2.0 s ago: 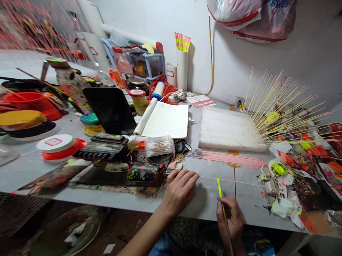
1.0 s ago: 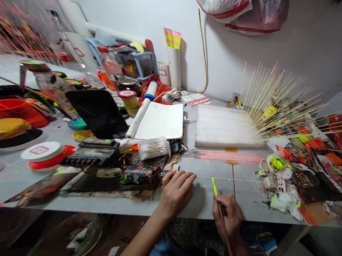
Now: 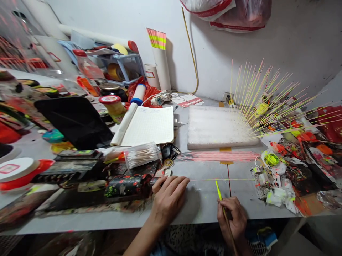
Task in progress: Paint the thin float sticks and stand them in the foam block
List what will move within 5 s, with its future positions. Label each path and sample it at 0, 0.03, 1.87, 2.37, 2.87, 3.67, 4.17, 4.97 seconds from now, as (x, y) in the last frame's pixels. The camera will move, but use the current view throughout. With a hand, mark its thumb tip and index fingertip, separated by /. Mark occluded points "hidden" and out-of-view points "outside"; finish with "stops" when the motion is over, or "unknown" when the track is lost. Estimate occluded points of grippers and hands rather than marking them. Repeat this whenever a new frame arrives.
paintbrush with neon yellow tip: (226, 215) (225, 216) (293, 160) (288, 163) (332, 199) (206, 223) (205, 219) (208, 217)
right hand: (221, 205)/(219, 205) (221, 205)/(218, 204) (275, 156)/(274, 157) (278, 160)/(276, 161) (309, 183)/(302, 182) (202, 210)/(197, 210) (202, 207)/(198, 207) (206, 210)/(201, 210)

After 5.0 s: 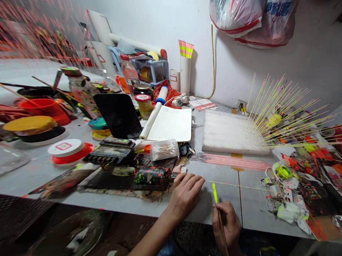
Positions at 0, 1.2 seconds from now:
paintbrush with neon yellow tip: (220, 218) (206, 216)
left hand: (198, 184)/(206, 181) (189, 184)/(198, 181)
right hand: (217, 211)/(214, 210) (205, 208)/(200, 207)

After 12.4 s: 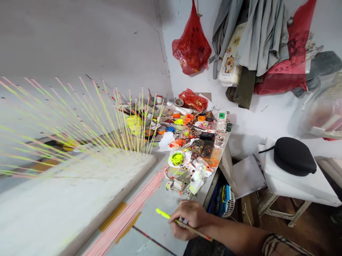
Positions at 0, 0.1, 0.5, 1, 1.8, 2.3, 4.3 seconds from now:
paintbrush with neon yellow tip: (183, 225) (184, 225) (184, 224) (187, 221) (187, 147) (188, 150) hidden
right hand: (170, 226)/(169, 225) (170, 226)/(169, 224) (174, 225)/(171, 226) (182, 220)/(180, 223) (180, 151)/(182, 153) (182, 155)/(182, 157) unknown

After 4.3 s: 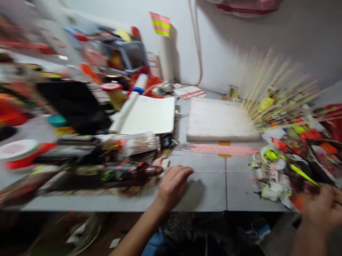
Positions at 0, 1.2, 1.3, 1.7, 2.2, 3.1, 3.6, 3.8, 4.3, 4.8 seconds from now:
paintbrush with neon yellow tip: hidden (266, 207) (266, 207) (266, 206) (266, 206) (256, 206) (257, 207) (251, 208) (247, 204) (247, 205)
thin float stick: (209, 171) (223, 169) (223, 169) (223, 169) (223, 169) (219, 170) stops
left hand: (187, 174)/(195, 174) (205, 169)/(208, 169) (205, 169)/(208, 168) (206, 168)/(209, 168) (205, 169)/(208, 169) stops

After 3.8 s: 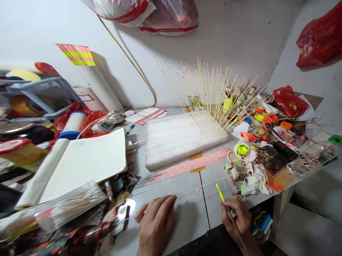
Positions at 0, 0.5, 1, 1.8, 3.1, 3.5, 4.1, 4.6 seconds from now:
paintbrush with neon yellow tip: (231, 216) (226, 214) (227, 215) (220, 218) (212, 224) (200, 234) (202, 231) (193, 237)
thin float stick: (188, 191) (188, 193) (188, 193) (186, 194) (184, 196) (179, 198) (180, 199) (177, 200)
left hand: (170, 200)/(176, 198) (171, 202)/(176, 198) (171, 202)/(176, 199) (171, 203)/(176, 200) (170, 205)/(177, 202) (151, 213)/(159, 208) stops
right hand: (225, 206)/(223, 206) (221, 203)/(218, 205) (222, 206)/(219, 207) (216, 208)/(212, 209) (208, 215)/(204, 216) (196, 222)/(190, 225) (196, 218)/(193, 219) (189, 227)/(183, 231)

